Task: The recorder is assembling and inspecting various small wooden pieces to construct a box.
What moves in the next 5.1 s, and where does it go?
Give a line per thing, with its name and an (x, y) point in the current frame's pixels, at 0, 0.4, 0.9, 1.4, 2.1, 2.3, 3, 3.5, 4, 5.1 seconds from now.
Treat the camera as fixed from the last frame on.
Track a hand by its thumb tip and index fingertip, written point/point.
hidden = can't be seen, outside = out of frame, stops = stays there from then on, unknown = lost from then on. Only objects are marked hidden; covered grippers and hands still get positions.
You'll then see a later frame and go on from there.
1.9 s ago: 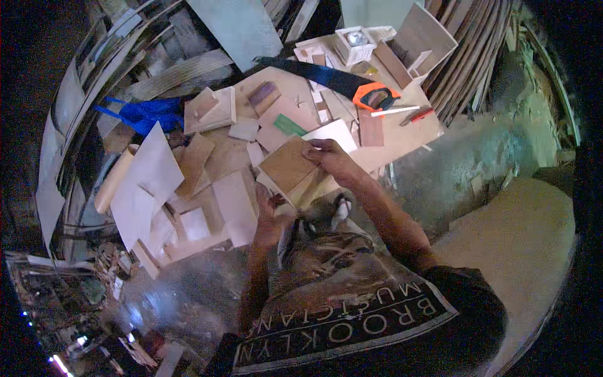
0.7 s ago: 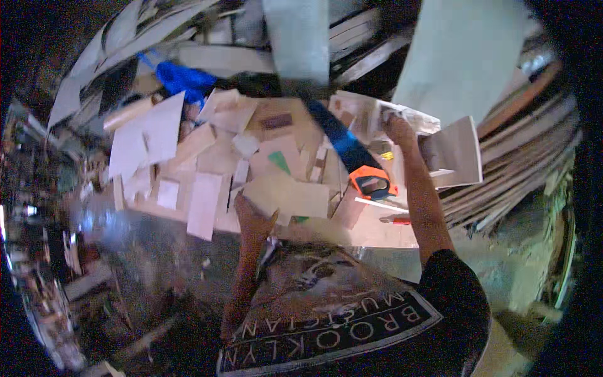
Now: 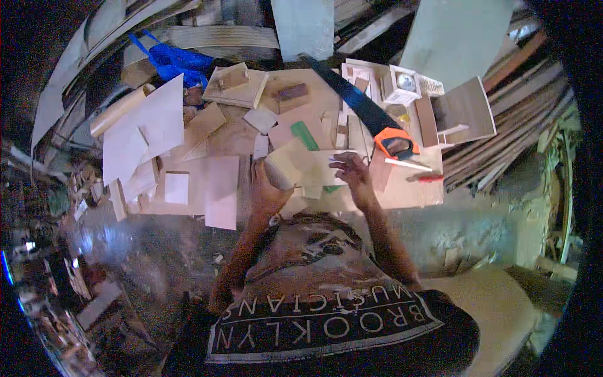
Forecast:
small wooden box: (289, 165) (280, 170) (278, 172) (276, 172) (286, 179) (289, 181) (291, 179) (278, 169) (270, 169) (271, 166)
left hand: (293, 186)/(262, 157) (284, 190)/(253, 159) (284, 192)/(256, 164) (284, 193)/(259, 167) (286, 200)/(260, 162) (287, 206)/(267, 166) (288, 203)/(268, 162) (285, 191)/(267, 163) (284, 188)/(247, 177) (286, 181)/(245, 156)
right hand: (341, 170)/(339, 157) (317, 183)/(316, 160) (331, 183)/(319, 159) (333, 187)/(313, 164) (335, 171)/(321, 139) (337, 175)/(317, 143) (338, 174)/(315, 147) (362, 172)/(349, 154) (397, 85)/(405, 76) (294, 180)/(285, 163)

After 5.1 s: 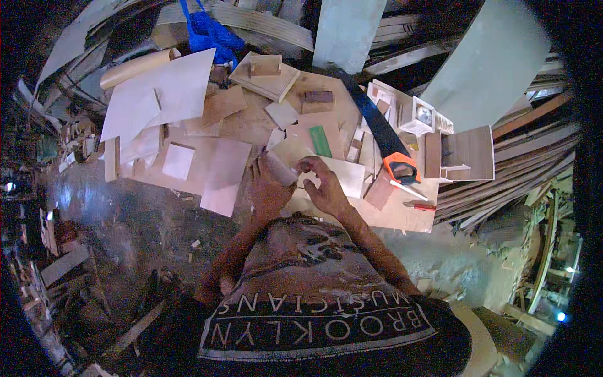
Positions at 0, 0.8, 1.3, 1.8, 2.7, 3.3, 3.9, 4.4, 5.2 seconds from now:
small wooden box: (287, 162) (286, 159) (287, 164) (282, 161) (273, 175) (282, 169) (287, 165) (274, 168) (257, 177)
left hand: (298, 181)/(266, 146) (290, 181)/(265, 151) (288, 185)/(264, 153) (289, 180)/(256, 150) (288, 197)/(247, 174) (292, 189)/(255, 169) (291, 188)/(261, 159) (277, 189)/(250, 160) (246, 181)/(249, 172)
right hand: (307, 181)/(303, 163) (299, 163)/(294, 139) (306, 168)/(304, 146) (309, 191)/(300, 171) (414, 119)/(425, 112) (416, 118)/(422, 108) (312, 170)/(307, 145) (296, 173)/(293, 142) (278, 184)/(307, 155)

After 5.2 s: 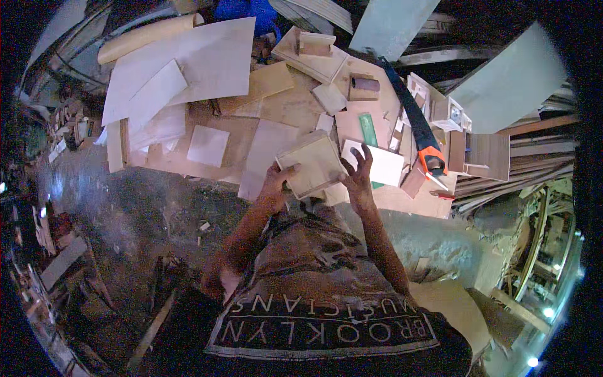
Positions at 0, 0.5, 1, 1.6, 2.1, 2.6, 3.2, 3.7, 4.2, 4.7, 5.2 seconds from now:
small wooden box: (311, 165) (310, 158) (314, 162) (324, 164) (310, 161) (333, 181) (381, 169) (374, 137) (295, 129) (328, 132) (388, 155)
left hand: (299, 169)/(296, 158) (290, 162)/(303, 152) (287, 161)/(307, 153) (302, 153)/(316, 160) (276, 162)/(291, 172) (293, 186)/(294, 146) (310, 210)/(308, 187) (367, 151)/(366, 142) (276, 139)/(284, 130) (305, 129)/(304, 120) (379, 180)/(366, 118)
right hand: (340, 175)/(364, 145) (349, 175)/(376, 138) (373, 176)/(395, 136) (323, 200)/(303, 200) (318, 193)/(330, 156) (361, 189)/(379, 159) (405, 181)/(393, 166) (401, 153)/(418, 146) (415, 183)/(434, 177) (457, 228)/(457, 215) (431, 198)/(461, 168)

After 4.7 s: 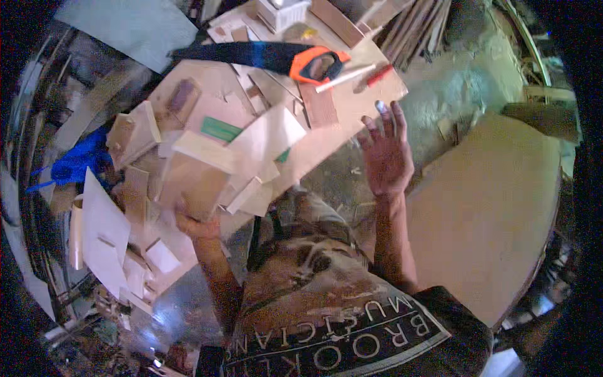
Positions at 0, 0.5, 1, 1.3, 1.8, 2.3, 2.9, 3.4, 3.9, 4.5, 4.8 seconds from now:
small wooden box: (196, 176) (207, 185) (208, 201) (207, 211) (199, 225) (194, 227) (188, 226) (181, 231) (182, 230) (212, 225) (225, 206)
left hand: (172, 208)/(175, 189) (215, 225)/(166, 176) (220, 236)/(177, 191) (220, 241)/(177, 197) (212, 250)/(174, 213) (215, 247)/(169, 221) (219, 230)/(173, 227) (210, 230)/(164, 237) (209, 229)/(163, 236) (211, 236)/(207, 213) (236, 222)/(225, 200)
right hand: (402, 138)/(396, 107) (262, 204)/(258, 117) (247, 201)/(225, 166) (251, 192)/(233, 176) (240, 219)/(207, 188) (236, 232)/(203, 209) (203, 254)/(157, 240) (213, 255)/(166, 246) (217, 256)/(174, 244) (248, 215)/(244, 153) (246, 203)/(257, 138)

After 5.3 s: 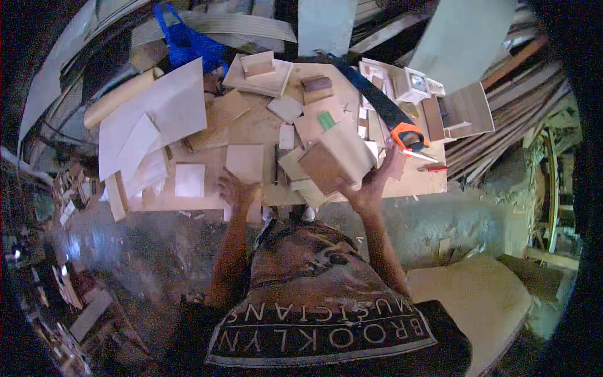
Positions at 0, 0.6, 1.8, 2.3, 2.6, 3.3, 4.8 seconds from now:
small wooden box: (337, 158) (296, 165) (247, 171) (244, 170) (244, 170) (244, 170) (238, 173)
rectangular plywood panel: (244, 179) (214, 201) (195, 151) (230, 144) (241, 147) (228, 140) (215, 156)
left hand: (257, 182)/(225, 169) (192, 198)/(189, 190) (196, 157)/(197, 146) (224, 149)/(230, 144) (232, 149)/(239, 146) (227, 140)/(233, 133) (241, 159)/(250, 151)
right hand: (337, 179)/(393, 144) (307, 177)/(348, 132) (243, 187)/(273, 171) (254, 202)/(298, 188) (263, 204)/(308, 192) (256, 195)/(297, 178) (233, 201)/(273, 169)

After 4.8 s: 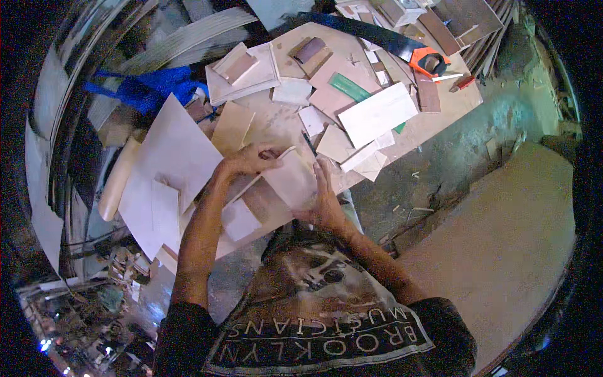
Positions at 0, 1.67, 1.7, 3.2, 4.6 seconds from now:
left hand: (279, 167)/(282, 153) (273, 170)/(292, 150) (274, 169)/(293, 149) (277, 168)/(283, 158) (275, 204)/(289, 194)
right hand: (294, 214)/(318, 163) (291, 214)/(318, 165) (291, 214)/(318, 166) (289, 201)/(310, 154) (292, 134)/(302, 120)

